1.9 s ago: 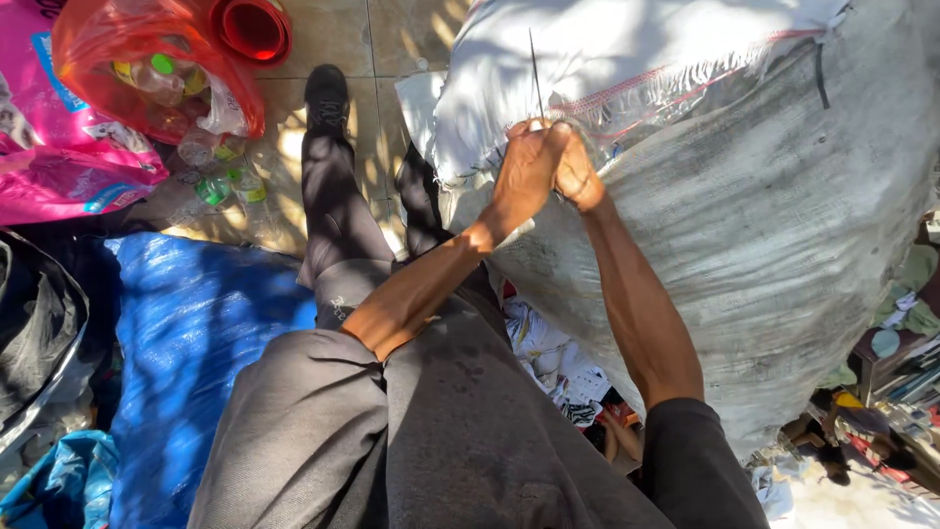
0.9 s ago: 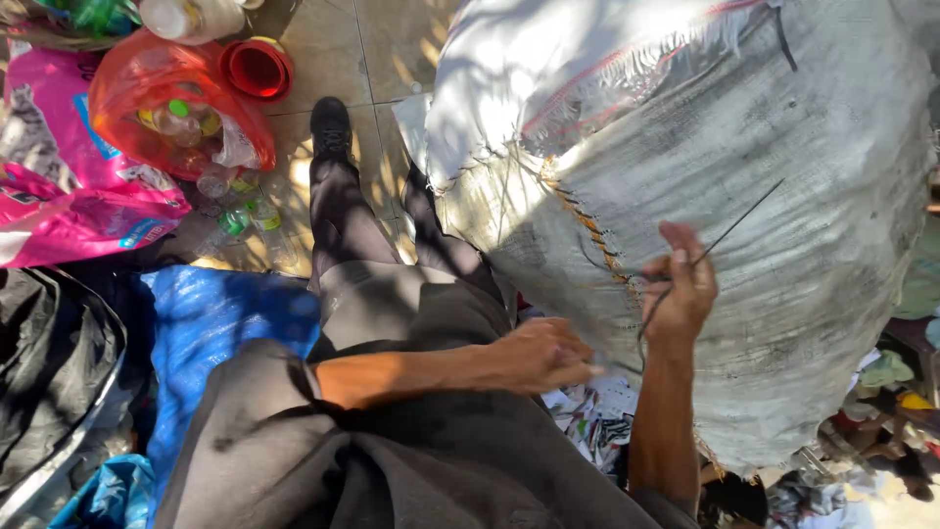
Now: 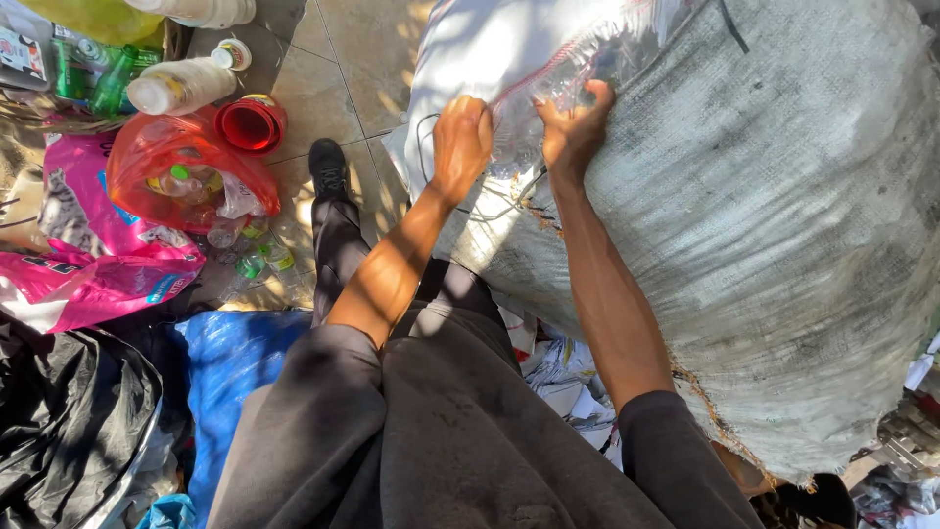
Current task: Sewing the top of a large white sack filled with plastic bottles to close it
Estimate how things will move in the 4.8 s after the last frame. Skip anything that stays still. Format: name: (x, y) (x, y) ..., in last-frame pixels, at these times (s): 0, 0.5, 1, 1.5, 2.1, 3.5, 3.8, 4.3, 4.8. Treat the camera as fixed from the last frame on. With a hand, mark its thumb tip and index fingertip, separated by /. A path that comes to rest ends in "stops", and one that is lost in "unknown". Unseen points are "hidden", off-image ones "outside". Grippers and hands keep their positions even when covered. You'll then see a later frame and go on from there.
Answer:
long metal sack needle: (614, 143) (580, 93) (525, 246) (518, 229) (497, 208) (498, 172) (472, 141) (434, 118) hidden
dark sewing twine: (492, 210) (525, 217) (445, 131) (438, 137) (437, 135) (507, 250) (486, 223) (444, 203) (422, 186)
left hand: (484, 113)/(484, 116) (481, 131)/(479, 114) (480, 164)/(477, 157) (493, 197)/(494, 196) (492, 185)/(485, 197) (464, 142)/(465, 142) (467, 145)/(467, 145) (401, 88)/(414, 117) (418, 109)/(443, 97)
right hand: (545, 98)/(588, 77) (577, 120)/(575, 117) (531, 257)/(525, 242) (534, 252)/(527, 244) (506, 222)/(499, 215) (497, 171)/(500, 180) (483, 157)/(491, 169) (468, 136)/(477, 151) (584, 21)/(551, 45)

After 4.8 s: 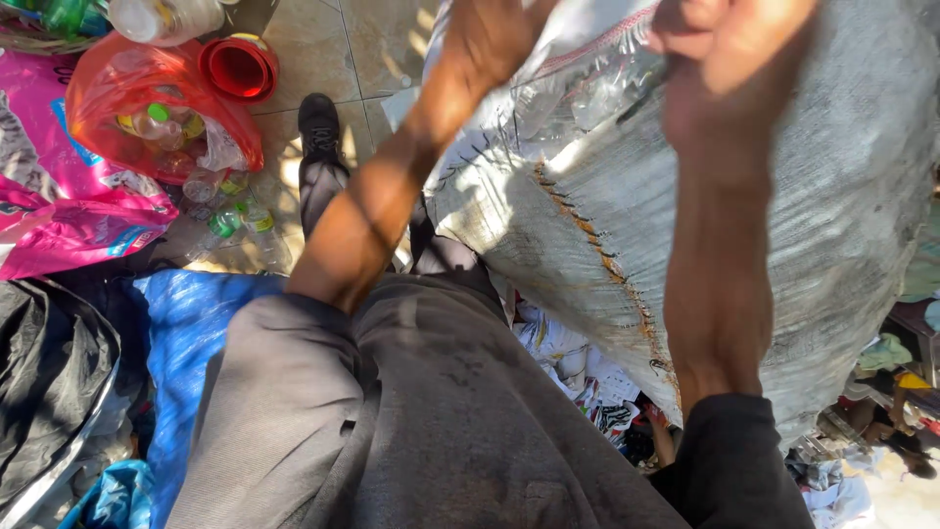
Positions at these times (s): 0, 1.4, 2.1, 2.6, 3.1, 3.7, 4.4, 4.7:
long metal sack needle: hidden (718, 246) (591, 210) (581, 194) (572, 178) (576, 171) (561, 156) (561, 153)
dark sewing twine: (514, 125) (598, 241) (538, 108) (536, 99) (529, 97) (525, 100) (518, 93) (516, 86)
left hand: (523, 33)/(551, 23) (692, 434)/(634, 413) (538, 174)/(547, 156) (575, 140)/(570, 145) (572, 136)/(569, 140) (568, 137)/(565, 138) (580, 126)/(561, 138) (578, 113)/(563, 129)
right hand: outside (683, 289)/(632, 294) (598, 233)/(583, 225) (585, 222)/(573, 221) (575, 201)/(564, 201) (580, 186)/(566, 190) (560, 175)/(568, 167) (570, 169)/(570, 169)

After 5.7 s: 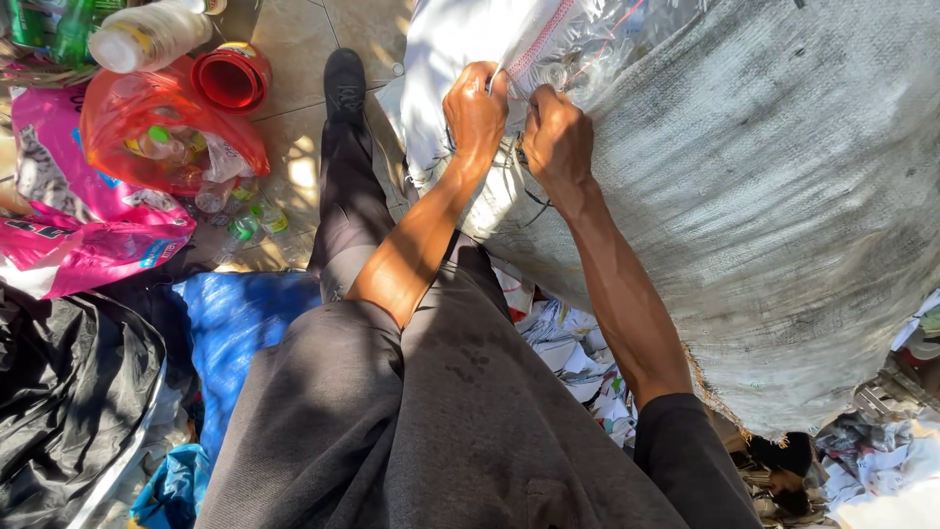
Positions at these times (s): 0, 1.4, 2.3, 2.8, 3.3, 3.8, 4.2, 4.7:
long metal sack needle: (521, 94) hidden (583, 132) (601, 204) (648, 229) (658, 246) hidden hidden
dark sewing twine: (529, 191) (604, 52) (609, 240) (584, 220) (601, 218) (623, 260) (646, 293) (615, 299)
left hand: (498, 75)/(496, 74) (563, 47)/outside (619, 184)/(602, 174) (657, 296)/(637, 309) (671, 340)/(642, 350) (513, 236)/(498, 232) (511, 210)/(508, 179) (530, 138)/(533, 111)

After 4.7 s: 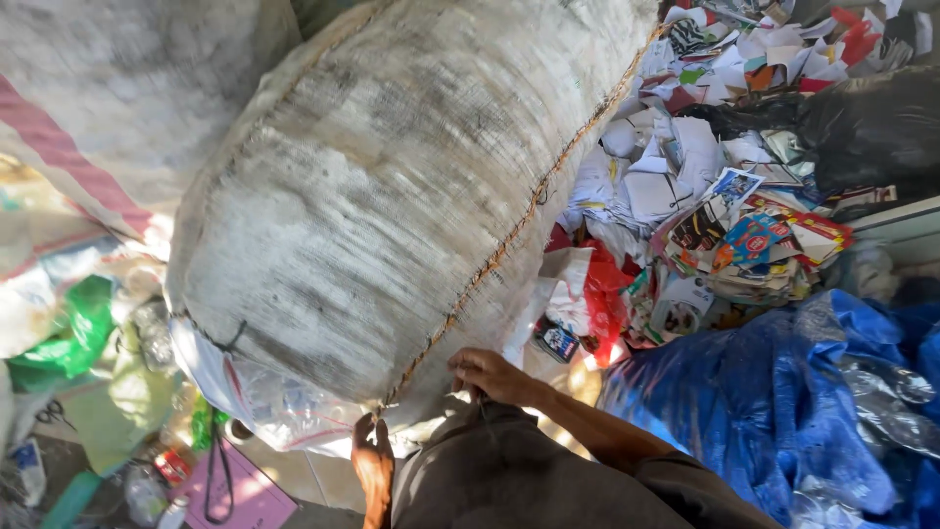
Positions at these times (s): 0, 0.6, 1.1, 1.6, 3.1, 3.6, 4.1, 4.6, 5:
long metal sack needle: hidden hidden (335, 356) (396, 327) (403, 356) (398, 363) (352, 358) (293, 351) (355, 364)
dark sewing twine: (477, 404) (457, 402) (442, 384) (440, 372) (348, 432) (347, 398) (345, 408) (364, 403) (376, 390)
left hand: (381, 423)/(370, 414) (382, 383)/(373, 374) (390, 421)/(402, 413) (391, 400)/(384, 392) (384, 365)/(388, 362) (385, 367)/(392, 367) (359, 391)/(367, 385) (310, 396)/(311, 393) (345, 381)/(344, 381)
right hand: (460, 373)/(451, 371) (415, 358)/(409, 352) (359, 372)/(354, 372) (415, 332)/(413, 335) (414, 351)/(408, 353) (407, 360)/(400, 358) (404, 355)/(400, 354) (317, 365)/(306, 371) (366, 362)/(367, 359)

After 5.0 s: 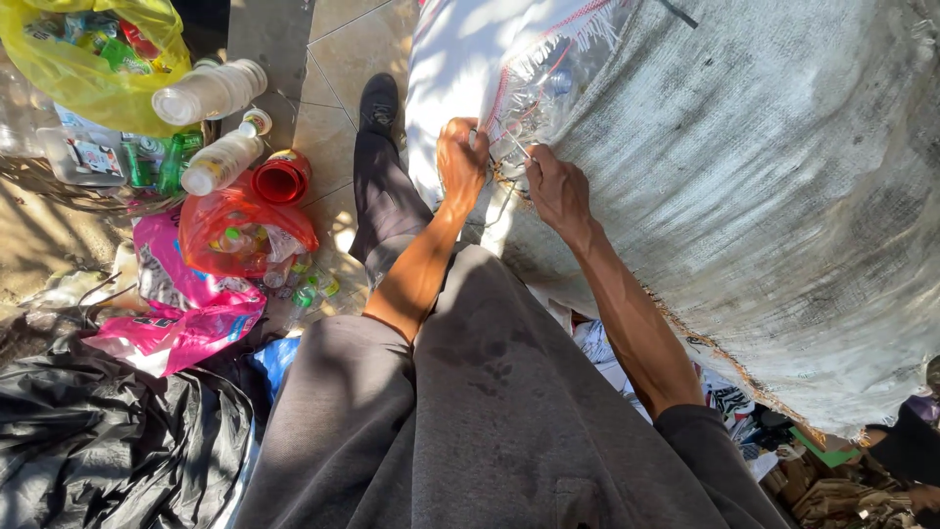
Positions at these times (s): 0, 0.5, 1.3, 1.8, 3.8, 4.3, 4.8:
long metal sack needle: (519, 145) (495, 141) (460, 133) hidden (537, 132) (540, 199) (600, 124)
dark sewing twine: (492, 184) (495, 205) (466, 192) (473, 162) (543, 188) (546, 202) (548, 172)
left hand: (481, 132)/(480, 130) (477, 138)/(478, 139) (433, 106)/(430, 114) (483, 110)/(468, 76) (550, 193)/(549, 211) (612, 276)/(588, 309) (507, 158)/(490, 136)
right hand: (530, 163)/(529, 157) (515, 163)/(515, 163) (500, 131)/(498, 139) unknown

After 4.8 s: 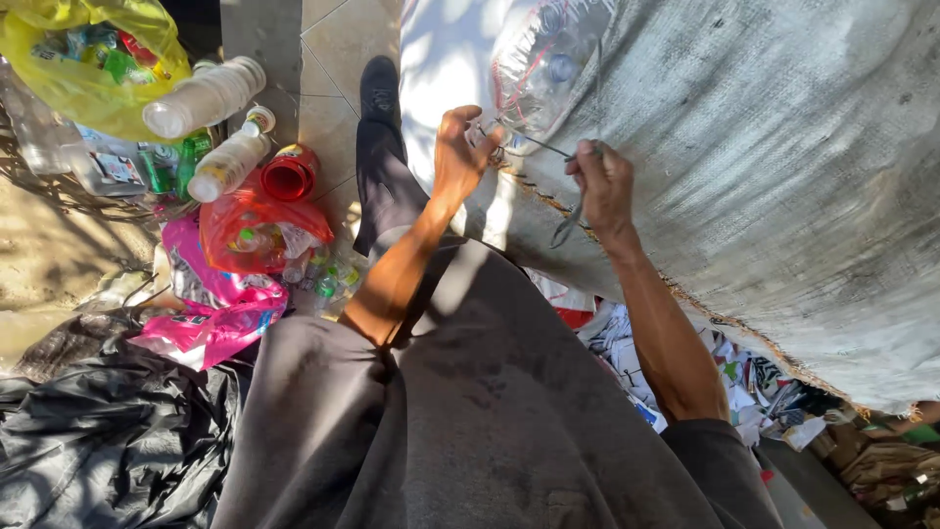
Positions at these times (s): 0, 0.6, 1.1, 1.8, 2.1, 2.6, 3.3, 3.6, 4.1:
long metal sack needle: (599, 91) (601, 86) (536, 107) (559, 92) (590, 95) (672, 120) (656, 65) (649, 78) (809, 91)
dark sewing twine: (546, 150) (554, 137) (527, 204) (530, 212) (545, 211) (570, 241) (605, 146) (561, 185) (691, 167)
left hand: (502, 136)/(482, 111) (503, 139)/(489, 132) (487, 135)/(473, 138) (527, 153)/(542, 135) (554, 180)/(556, 139) (561, 169)/(573, 130) (630, 166)/(625, 129) (597, 137)/(588, 132) (669, 163)/(679, 157)
right hand: (581, 140)/(567, 173) (583, 119)/(569, 160) (543, 128)/(539, 169) (561, 148)/(541, 183) (579, 162)/(563, 186) (627, 176)/(602, 170) (579, 161)/(583, 162) (591, 162)/(587, 113) (765, 120)/(700, 158)

